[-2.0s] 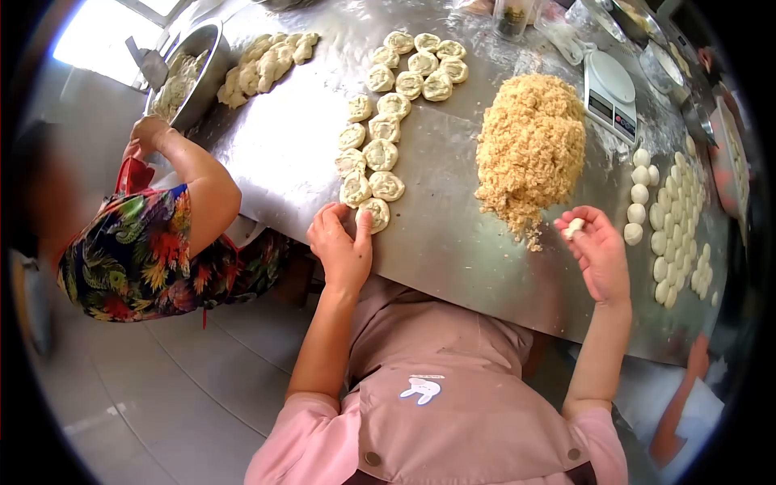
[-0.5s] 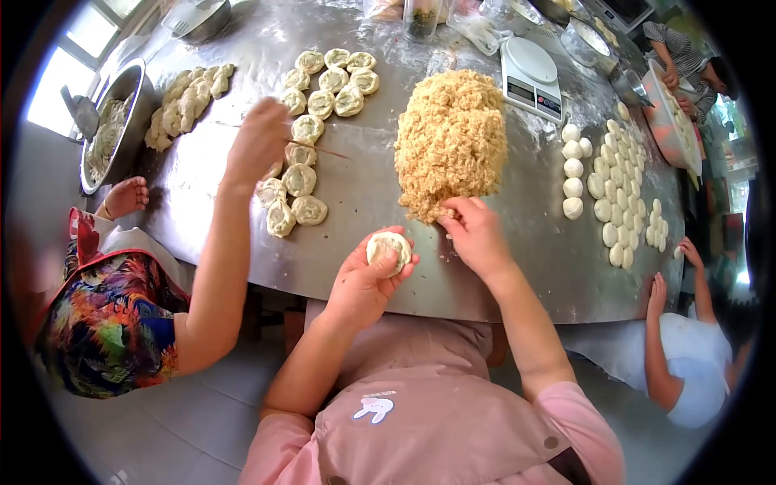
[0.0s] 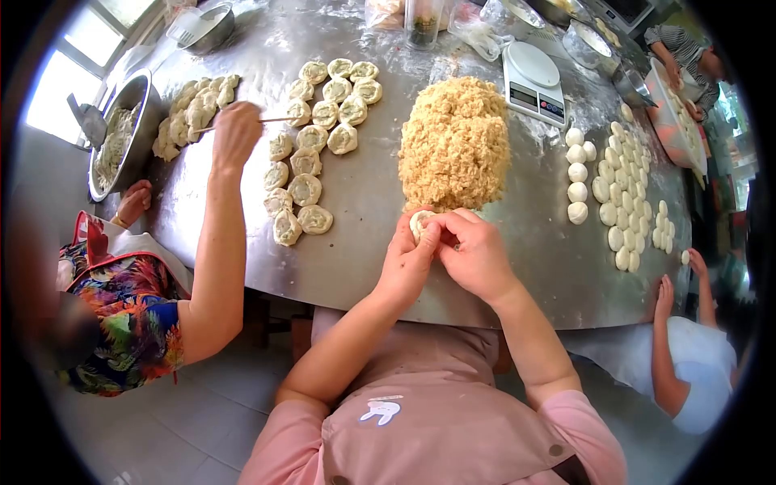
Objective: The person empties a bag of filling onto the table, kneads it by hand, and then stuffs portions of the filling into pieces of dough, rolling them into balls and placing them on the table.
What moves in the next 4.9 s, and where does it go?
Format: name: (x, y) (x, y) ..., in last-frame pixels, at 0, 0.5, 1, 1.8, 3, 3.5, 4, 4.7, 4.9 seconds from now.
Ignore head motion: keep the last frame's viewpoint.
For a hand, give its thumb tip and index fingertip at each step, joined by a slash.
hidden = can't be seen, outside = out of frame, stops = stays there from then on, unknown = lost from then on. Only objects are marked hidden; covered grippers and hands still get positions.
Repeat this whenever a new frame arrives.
round dough piece with paste: (423, 226) (430, 236) (440, 244) (452, 226) hidden hidden (427, 273) (401, 288) (400, 241)
left hand: (431, 222)/(431, 207) (418, 216)/(443, 214) (414, 226)/(446, 214) (428, 231)/(441, 210) (463, 304)/(467, 228) (442, 285)/(451, 255) (425, 280)/(428, 263) (358, 226)/(387, 272) (328, 208)/(386, 226)
right hand: (435, 238)/(430, 216) (412, 273)/(436, 206) (430, 237)/(425, 208) (465, 207)/(443, 189) (409, 261)/(437, 194) (419, 240)/(432, 200) (420, 279)/(424, 268) (454, 247)/(447, 236) (407, 250)/(405, 226)

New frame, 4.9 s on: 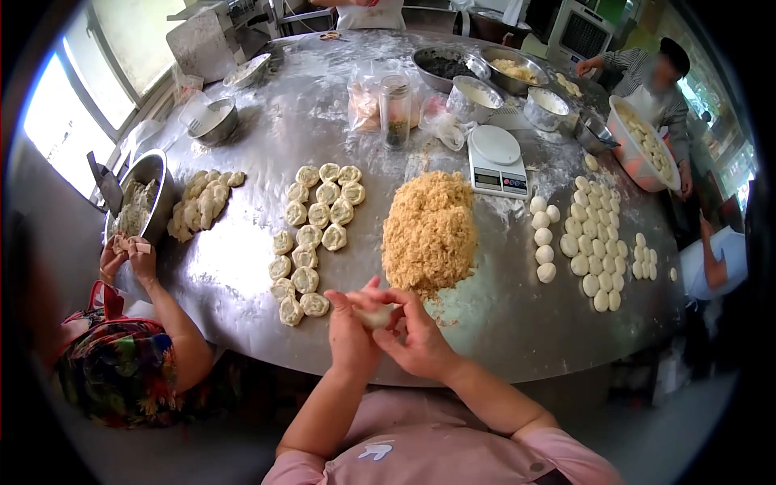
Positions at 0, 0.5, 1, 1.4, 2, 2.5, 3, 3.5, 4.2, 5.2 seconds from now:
round dough piece with paste: (375, 315) (371, 322) (391, 317) (388, 312) (563, 236) (557, 229) stops
round dough piece with paste: (291, 312) (291, 312) (291, 312) (291, 312) (291, 312) (291, 312) (291, 312) (291, 312) (296, 323) (264, 319)
small white dough scrap: hidden hidden hidden hidden hidden hidden hidden (464, 299) (429, 309) (430, 314)
left hand: (323, 294)/(368, 306) (325, 306)/(372, 292) (350, 300)/(370, 254) (343, 285)/(393, 283) (377, 332)/(384, 300) (378, 340)/(384, 316) (355, 341)/(360, 328) (288, 328)/(260, 318) (305, 323)/(285, 321) (270, 315)/(265, 306)
right hand: (382, 322)/(381, 305) (385, 317)/(380, 304) (416, 294)/(385, 310) (413, 296)/(383, 306) (567, 224)/(567, 238) (558, 216)/(564, 235) (564, 222)/(568, 224) (462, 303)/(460, 294) (424, 314)/(433, 304) (426, 317)/(432, 311)

